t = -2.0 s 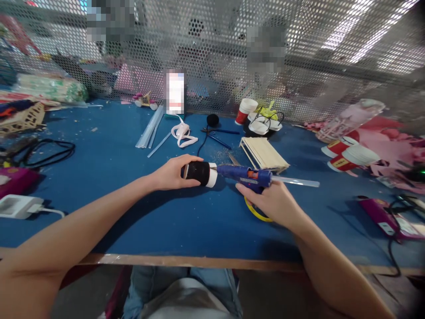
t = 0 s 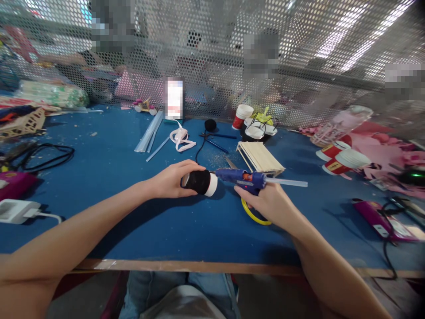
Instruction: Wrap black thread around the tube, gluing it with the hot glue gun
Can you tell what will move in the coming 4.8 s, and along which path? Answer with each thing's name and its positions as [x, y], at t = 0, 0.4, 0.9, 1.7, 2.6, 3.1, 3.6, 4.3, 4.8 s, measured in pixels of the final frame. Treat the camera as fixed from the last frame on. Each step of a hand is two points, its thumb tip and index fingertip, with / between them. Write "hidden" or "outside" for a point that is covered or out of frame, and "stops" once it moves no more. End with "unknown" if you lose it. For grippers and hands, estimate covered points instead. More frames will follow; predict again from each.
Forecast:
white tube wrapped in black thread: [201, 183] [200, 182] [199, 179] [200, 180] [201, 180] [200, 180] [204, 185] [206, 184] [208, 190]
blue hot glue gun: [243, 179] [245, 181] [243, 187] [243, 179] [274, 144] [266, 153] [272, 159] stops
black thread strand: [199, 152] [199, 152] [199, 152] [199, 152] [199, 152] [199, 152] [205, 153] [219, 170] [219, 168]
left hand: [196, 192]/[207, 169] [196, 192]/[206, 169] [197, 190]/[203, 167] [196, 192]/[205, 168] [198, 192]/[204, 168] [198, 191]/[205, 167] [200, 198]/[210, 162] [204, 196]/[206, 167] [205, 202]/[210, 176]
right hand: [238, 187]/[242, 191] [241, 191]/[240, 192] [241, 195]/[239, 195] [239, 188]/[241, 191] [268, 153]/[270, 157] [269, 156]/[277, 157] [203, 178]/[206, 175] [219, 164]/[220, 162] [218, 165]/[217, 163]

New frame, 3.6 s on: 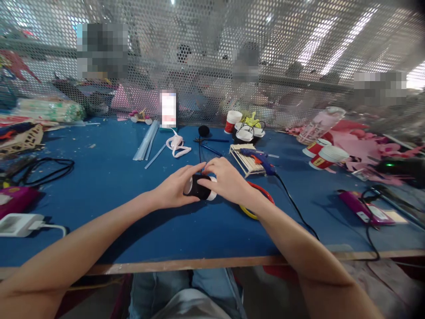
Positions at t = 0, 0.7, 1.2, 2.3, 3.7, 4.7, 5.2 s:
white tube wrapped in black thread: [201, 187] [203, 186] [205, 191] [206, 184] [209, 199] [204, 185] [201, 183]
blue hot glue gun: [260, 159] [260, 159] [260, 159] [260, 159] [260, 159] [264, 146] [244, 168]
black thread strand: [201, 157] [214, 172] [214, 170] [208, 165] [207, 169] [209, 158] [209, 158]
left hand: [198, 199]/[205, 165] [201, 197]/[202, 170] [203, 202]/[206, 178] [204, 198]/[206, 174] [198, 208]/[215, 187] [195, 192]/[208, 174] [198, 190]/[205, 173]
right hand: [200, 181]/[202, 178] [213, 166]/[214, 165] [213, 167]/[211, 166] [212, 168]/[209, 167] [209, 164]/[206, 162] [264, 159]/[270, 152] [239, 179]/[241, 182]

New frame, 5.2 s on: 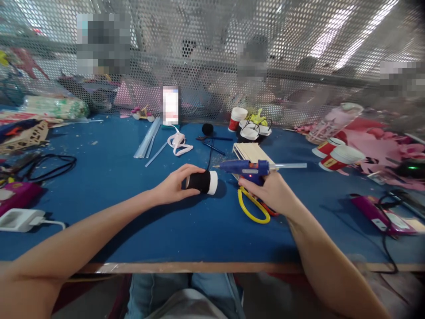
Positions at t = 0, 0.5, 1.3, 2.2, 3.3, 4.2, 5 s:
blue hot glue gun: [246, 168] [243, 179] [243, 183] [241, 187] [241, 180] [239, 178] [242, 182]
right hand: [241, 180]/[243, 183] [237, 188]/[242, 193] [241, 191]/[239, 194] [240, 193]/[240, 195] [239, 187]/[238, 188] [238, 187]/[239, 188] [241, 189]/[240, 190]

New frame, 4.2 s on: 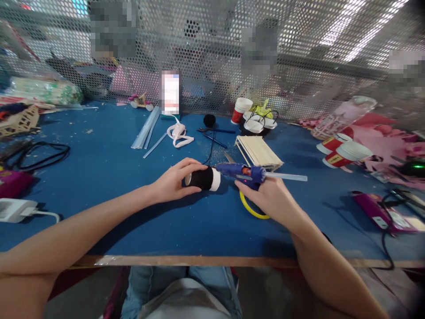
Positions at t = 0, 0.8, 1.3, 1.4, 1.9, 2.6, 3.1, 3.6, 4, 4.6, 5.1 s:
white tube wrapped in black thread: [203, 179] [202, 177] [202, 175] [202, 175] [204, 177] [210, 190] [211, 190] [213, 194] stops
blue hot glue gun: [244, 173] [247, 176] [260, 165] [267, 153] [259, 144] [268, 152] stops
black thread strand: [211, 151] [211, 151] [211, 151] [211, 151] [211, 151] [209, 159] [228, 167] [227, 172] [223, 163] stops
left hand: [200, 189]/[209, 168] [200, 187]/[207, 167] [199, 185]/[206, 165] [199, 185]/[205, 165] [199, 188]/[208, 169] [204, 200]/[216, 182] [206, 201]/[211, 174] [207, 208]/[213, 180] [207, 210]/[216, 182] stops
right hand: [241, 182]/[241, 183] [245, 184]/[242, 185] [249, 178]/[258, 184] [258, 164]/[262, 162] [262, 147]/[269, 154] [204, 168]/[201, 173] [226, 157]/[224, 163] [222, 160]/[223, 166] [217, 167]/[218, 172] [215, 170]/[218, 177] [215, 171]/[218, 178]

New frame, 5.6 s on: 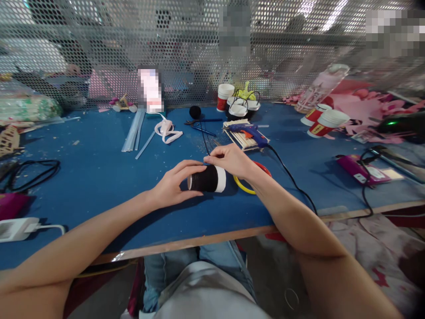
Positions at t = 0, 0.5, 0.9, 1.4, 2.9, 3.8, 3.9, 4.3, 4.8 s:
white tube wrapped in black thread: [207, 179] [205, 173] [198, 163] [199, 165] [202, 167] [192, 156] stops
blue hot glue gun: [252, 133] [252, 133] [252, 133] [252, 133] [249, 125] [234, 133] [232, 136] [230, 146] [231, 148]
black thread strand: [207, 151] [208, 146] [196, 137] stops
left hand: [202, 194]/[207, 168] [202, 189]/[205, 164] [196, 177]/[194, 153] [198, 179]/[198, 153] [197, 178]/[204, 157] [188, 166]/[195, 147] stops
right hand: [205, 159]/[209, 165] [214, 140]/[213, 152] [205, 169]/[202, 165] [210, 163]/[205, 165] [251, 117]/[250, 119] [227, 146]/[226, 145] [223, 149]/[222, 149] [224, 156]/[231, 161] [225, 157]/[237, 165]

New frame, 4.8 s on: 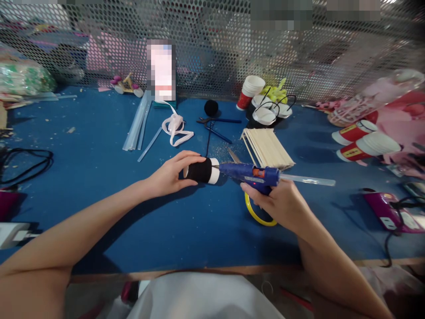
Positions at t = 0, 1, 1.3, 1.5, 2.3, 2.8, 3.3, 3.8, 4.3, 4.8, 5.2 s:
blue hot glue gun: [253, 175] [249, 181] [247, 183] [246, 184] [251, 180] [248, 183] [250, 180] [252, 176] [253, 177] stops
right hand: [244, 185]/[256, 197] [245, 192]/[246, 189] [244, 193]/[245, 189] [244, 194]/[244, 190] [245, 189]/[246, 186] [246, 192]/[247, 192] unknown

